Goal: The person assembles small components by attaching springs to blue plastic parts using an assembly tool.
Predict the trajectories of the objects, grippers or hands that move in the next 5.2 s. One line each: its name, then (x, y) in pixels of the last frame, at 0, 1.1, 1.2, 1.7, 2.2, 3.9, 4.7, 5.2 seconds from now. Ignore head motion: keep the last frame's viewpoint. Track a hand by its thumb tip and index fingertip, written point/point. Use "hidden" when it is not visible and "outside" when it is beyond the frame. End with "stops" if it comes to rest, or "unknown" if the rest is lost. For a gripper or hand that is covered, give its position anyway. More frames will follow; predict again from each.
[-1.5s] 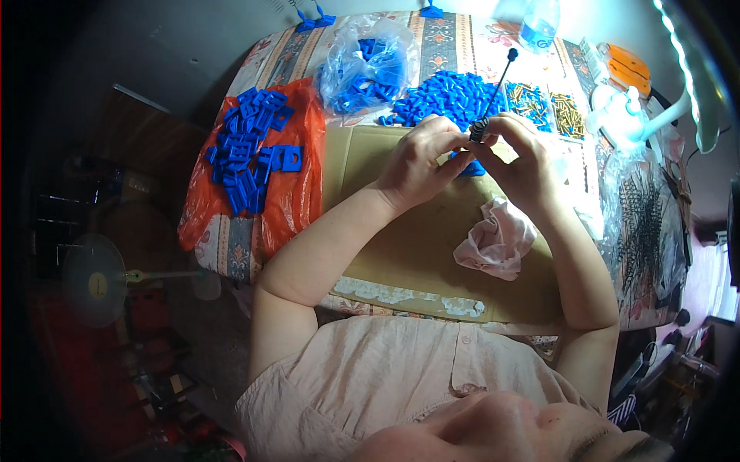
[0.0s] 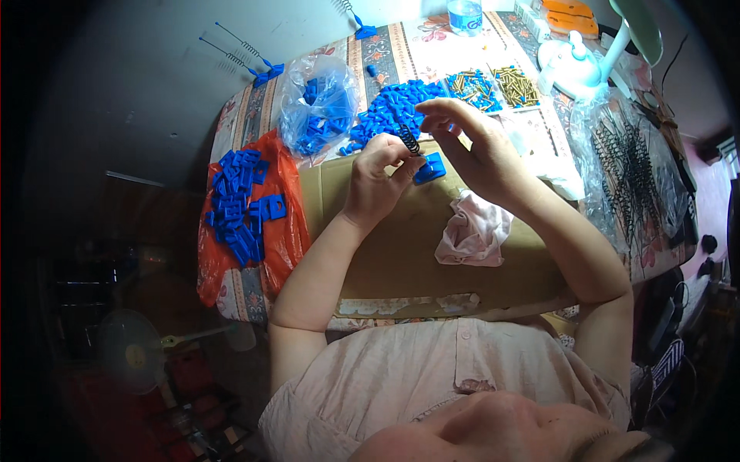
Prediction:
black spring antenna with blue plastic base: (429, 169) (453, 171) (454, 171) (453, 179) (452, 180) (459, 176) (452, 187) (448, 184)
left hand: (423, 164)/(410, 161) (416, 139)/(424, 133) (423, 138)/(430, 133) (421, 139)/(433, 134) (419, 141)/(431, 138) (424, 165)/(430, 153) (419, 171)/(430, 166) (413, 150)/(425, 148)
right hand: (434, 131)/(422, 111) (453, 195)/(454, 162) (454, 193)/(454, 163) (457, 191)/(461, 168) (456, 193)/(460, 170) (456, 204)/(465, 154) (453, 211)/(458, 171) (453, 197)/(447, 170)

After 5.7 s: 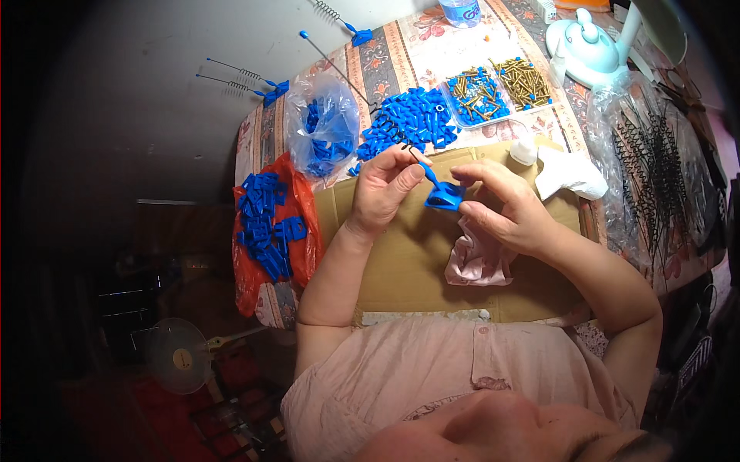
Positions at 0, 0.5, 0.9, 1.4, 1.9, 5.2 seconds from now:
black spring antenna with blue plastic base: (444, 195) (439, 180) stops
left hand: (417, 168)/(422, 162) (425, 174)/(417, 172) (428, 175)/(423, 170) (427, 175)/(425, 169) (432, 173)/(422, 173) (435, 175)/(420, 176)
right hand: (463, 212)/(457, 175) (468, 211)/(461, 182) (468, 214)/(460, 193) (456, 225)/(452, 200) stops

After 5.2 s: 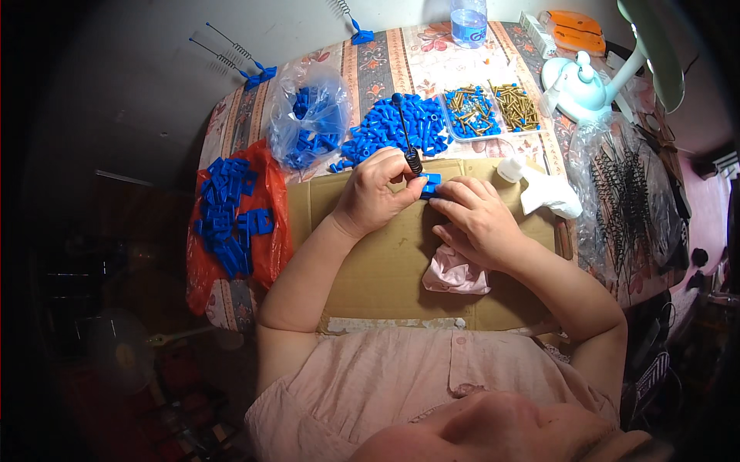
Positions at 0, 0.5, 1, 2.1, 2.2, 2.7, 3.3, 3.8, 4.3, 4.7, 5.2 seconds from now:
black spring antenna with blue plastic base: (429, 185) (429, 185) (430, 184) (426, 187) (428, 185) (422, 183) (426, 211) (434, 209) (432, 202) (428, 195) (425, 197)
right hand: (439, 231)/(437, 205) (439, 232)/(437, 204) (439, 231)/(438, 204) (445, 230)/(439, 205) (446, 232)/(441, 206) (446, 233)/(439, 204) (446, 224)/(448, 203) (453, 224)/(450, 202) (458, 217)/(450, 184) (460, 218)/(452, 181) (456, 223)/(448, 184)

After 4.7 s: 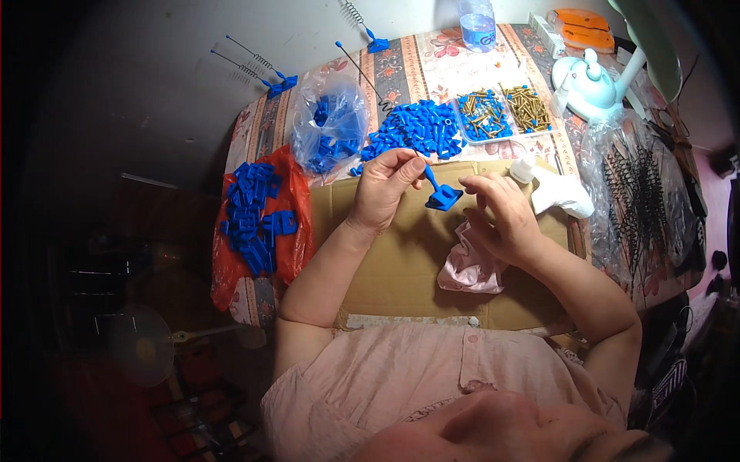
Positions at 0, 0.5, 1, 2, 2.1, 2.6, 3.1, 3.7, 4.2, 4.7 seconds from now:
black spring antenna with blue plastic base: (443, 196) (440, 198) (449, 218) (454, 219) (454, 219) (438, 183) stops
left hand: (417, 164)/(423, 160) (408, 158)/(421, 159) (422, 176)/(438, 173) (430, 187)/(442, 179) (429, 185)/(442, 179) (421, 169)/(417, 167) (430, 176)/(417, 178) (433, 171)/(423, 173) (440, 172)/(430, 171) (439, 173)/(429, 172)
right hand: (474, 219)/(464, 183) (470, 224)/(461, 186) (459, 229)/(459, 199) (465, 226)/(466, 209) (466, 226)/(465, 209) (468, 221)/(467, 182) (464, 227)/(461, 212) (464, 238)/(458, 223) (467, 230)/(461, 220) (466, 231)/(461, 220)

